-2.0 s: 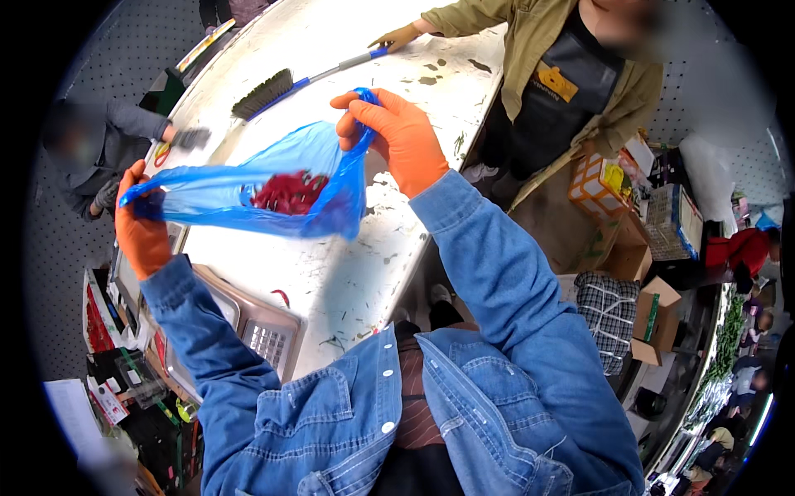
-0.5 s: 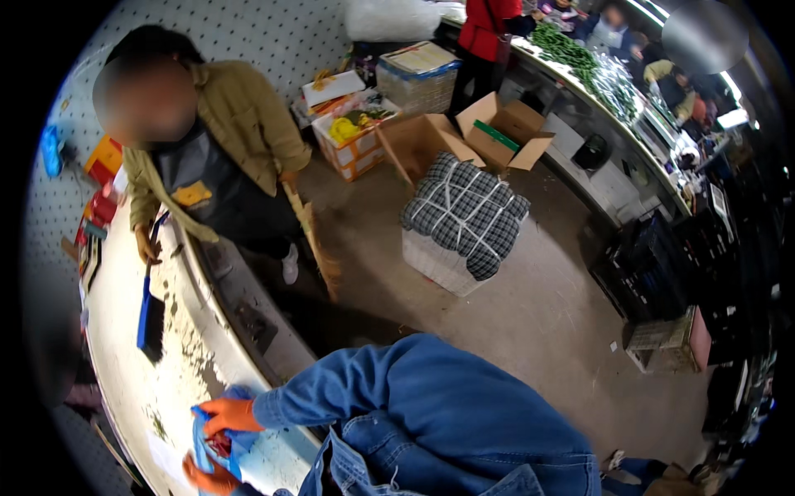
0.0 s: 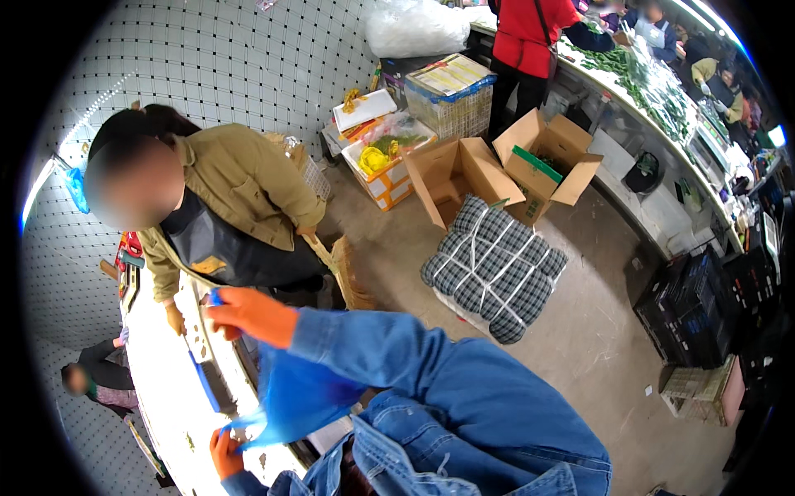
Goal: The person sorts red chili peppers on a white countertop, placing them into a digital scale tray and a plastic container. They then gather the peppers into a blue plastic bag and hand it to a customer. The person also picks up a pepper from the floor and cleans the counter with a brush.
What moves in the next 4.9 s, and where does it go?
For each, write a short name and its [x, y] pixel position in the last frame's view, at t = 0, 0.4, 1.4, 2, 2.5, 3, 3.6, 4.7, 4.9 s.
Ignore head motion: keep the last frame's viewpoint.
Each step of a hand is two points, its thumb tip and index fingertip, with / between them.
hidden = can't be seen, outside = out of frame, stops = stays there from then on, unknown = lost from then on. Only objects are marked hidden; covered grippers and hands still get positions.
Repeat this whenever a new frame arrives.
blue plastic bag of red chilies: [301, 394] [390, 261] [357, 237] [359, 247] [366, 253] [369, 257] [364, 241] [349, 259] [349, 253]
slim red chili pepper: hidden hidden hidden [443, 259] [428, 254] [388, 222] [346, 232] hidden hidden
left hand: [226, 430]/[228, 431] [357, 316]/[358, 316] [350, 243]/[352, 239] [341, 248]/[349, 251] [351, 254]/[357, 256] [355, 256]/[357, 257] [356, 241]/[348, 241] [338, 243]/[341, 242] [336, 232]/[339, 236]
right hand: [210, 316]/[212, 318] [369, 257]/[373, 252] [355, 236]/[353, 232] [444, 269]/[447, 267] [433, 248]/[432, 250] [394, 217]/[393, 215] [352, 226]/[349, 223] [330, 245]/[337, 242] [328, 253]/[332, 248]

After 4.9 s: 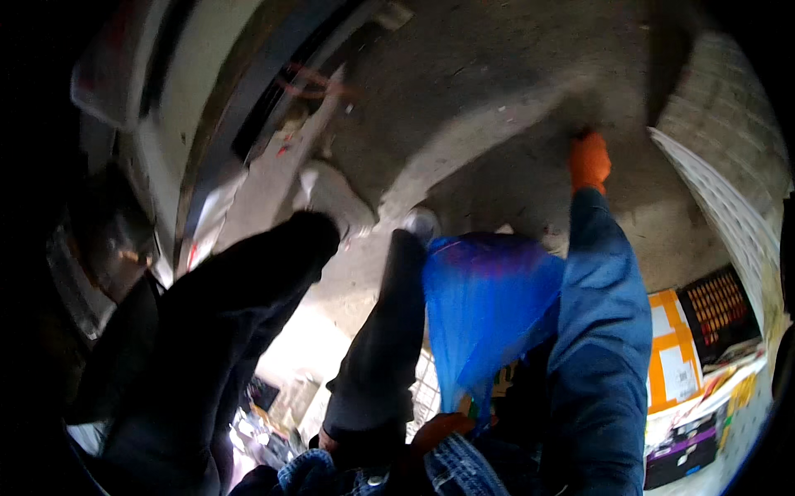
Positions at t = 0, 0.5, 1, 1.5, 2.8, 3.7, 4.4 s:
blue plastic bag of red chilies: [487, 304] [514, 305] [513, 193] [501, 177] [458, 192] stops
curved red chili pepper: hidden [248, 161] [248, 161] hidden [232, 406] [152, 477] [156, 464]
small red chili pepper: hidden [263, 143] [263, 143] hidden [294, 321] [226, 300] [145, 296]
left hand: [475, 440]/[481, 411] [521, 419]/[501, 378] [420, 220]/[437, 213] [283, 142]/[276, 142] [238, 392]/[242, 360] [195, 493]/[206, 492] [171, 454]/[157, 460]
right hand: [571, 131]/[581, 139] [542, 335]/[539, 328] [536, 232]/[535, 201] [549, 245]/[548, 233] [210, 397]/[203, 375] unknown

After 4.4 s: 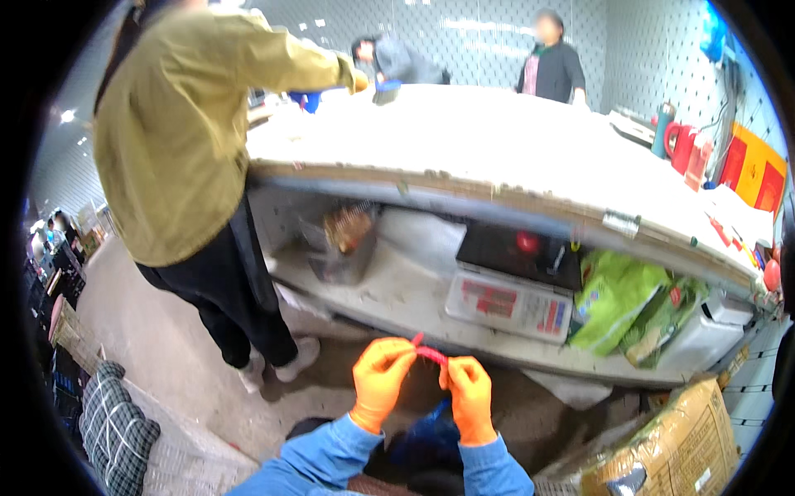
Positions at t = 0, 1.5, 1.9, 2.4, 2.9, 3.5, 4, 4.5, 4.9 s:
curved red chili pepper: [431, 355] [435, 341] [432, 345] [415, 347] [395, 340] [448, 136] hidden hidden hidden
left hand: [409, 355]/[409, 347] [411, 364]/[423, 352] [415, 365]/[424, 352] [413, 363]/[418, 351] [388, 345]/[392, 333] [440, 137]/[449, 131] unknown
right hand: [450, 365]/[446, 366] [446, 361]/[449, 354] [444, 366]/[448, 361] [425, 374]/[426, 369] [426, 392]/[425, 383] [425, 429]/[426, 421] [510, 464]/[511, 459] [510, 448]/[516, 440] [502, 451]/[518, 434]

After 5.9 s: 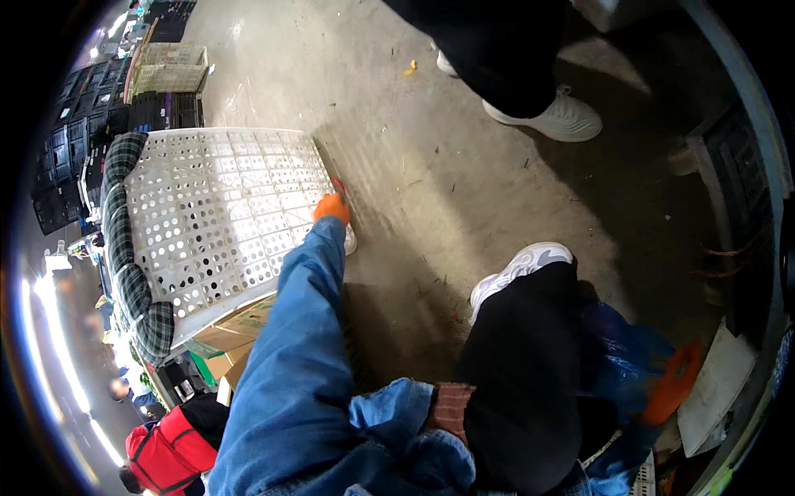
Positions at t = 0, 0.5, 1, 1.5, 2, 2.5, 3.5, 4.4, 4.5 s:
red chili pepper with green stem: [338, 186] [338, 186] [337, 187] [336, 188] [336, 188] [366, 176] hidden hidden hidden
left hand: [349, 206]/[340, 199] [352, 190]/[344, 188] [338, 187]/[337, 185] [330, 184]/[328, 190] [329, 182]/[329, 191] [353, 181]/[358, 180] unknown
right hand: [682, 352]/[693, 340] [689, 304]/[697, 282] [687, 305]/[698, 283] [675, 292]/[684, 267] [667, 276]/[674, 250] [663, 320]/[679, 295] unknown

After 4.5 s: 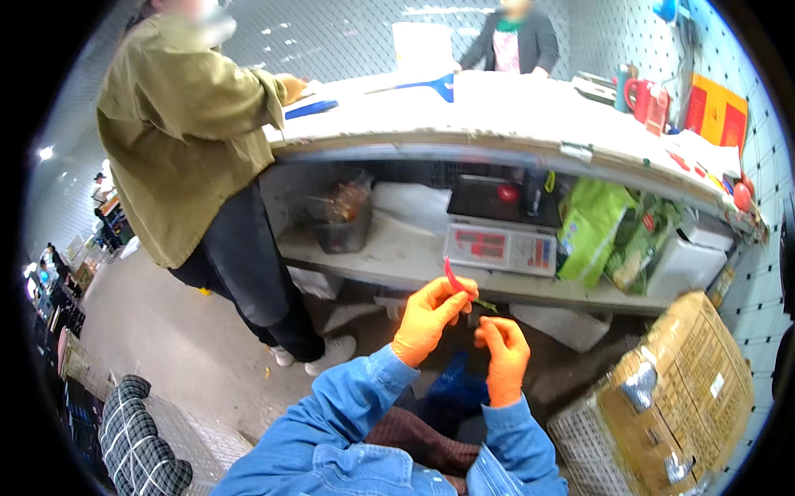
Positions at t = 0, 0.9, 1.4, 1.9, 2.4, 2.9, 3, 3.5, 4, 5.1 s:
blue plastic bag of red chilies: [455, 391] [455, 391] [455, 391] [455, 391] [461, 390] [457, 403] [454, 403] [460, 368] [463, 365] [461, 358]
left hand: [464, 299]/[470, 287] [448, 319]/[453, 309] [445, 333]/[444, 328] [463, 374]/[447, 367] [460, 366]/[466, 368] [470, 387]/[482, 386] [469, 392]/[479, 389] [437, 341]/[435, 346] [443, 345]/[447, 342] [434, 337]/[439, 332]
right hand: [486, 324]/[485, 320] [515, 348]/[506, 349] [552, 363]/[546, 361] [483, 376]/[494, 382] [488, 371]/[509, 361] [484, 384]/[490, 385] [484, 382]/[492, 384] [500, 362]/[496, 360] [485, 362]/[486, 357] [496, 360]/[497, 354]

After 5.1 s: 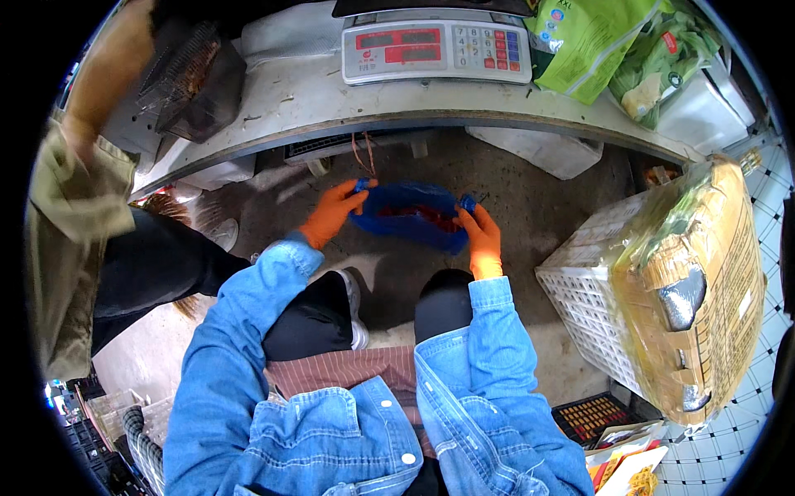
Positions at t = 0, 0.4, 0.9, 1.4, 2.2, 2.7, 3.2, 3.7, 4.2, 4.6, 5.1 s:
blue plastic bag of red chilies: [412, 216] [434, 228] [411, 231] [399, 229] [425, 234] [410, 234] [403, 216] [410, 222] [413, 226] [406, 223] [409, 232]
left hand: [366, 197]/[373, 186] [451, 231]/[457, 200] [451, 214]/[440, 234] [445, 224]/[445, 213] [422, 229]/[423, 227] [361, 236]/[355, 233] [404, 230]/[411, 219] [411, 238]/[413, 235] [409, 228]/[408, 224] [415, 240]/[424, 240] [395, 238]/[404, 233]
right hand: [461, 212]/[461, 201] [451, 220]/[459, 211] [457, 222]/[456, 218] [448, 229]/[449, 230] [448, 232]/[451, 227] [478, 255]/[480, 255] [415, 222]/[417, 221] [417, 219]/[420, 219] [433, 250]/[433, 249] [426, 233]/[423, 226] [421, 237]/[418, 233]

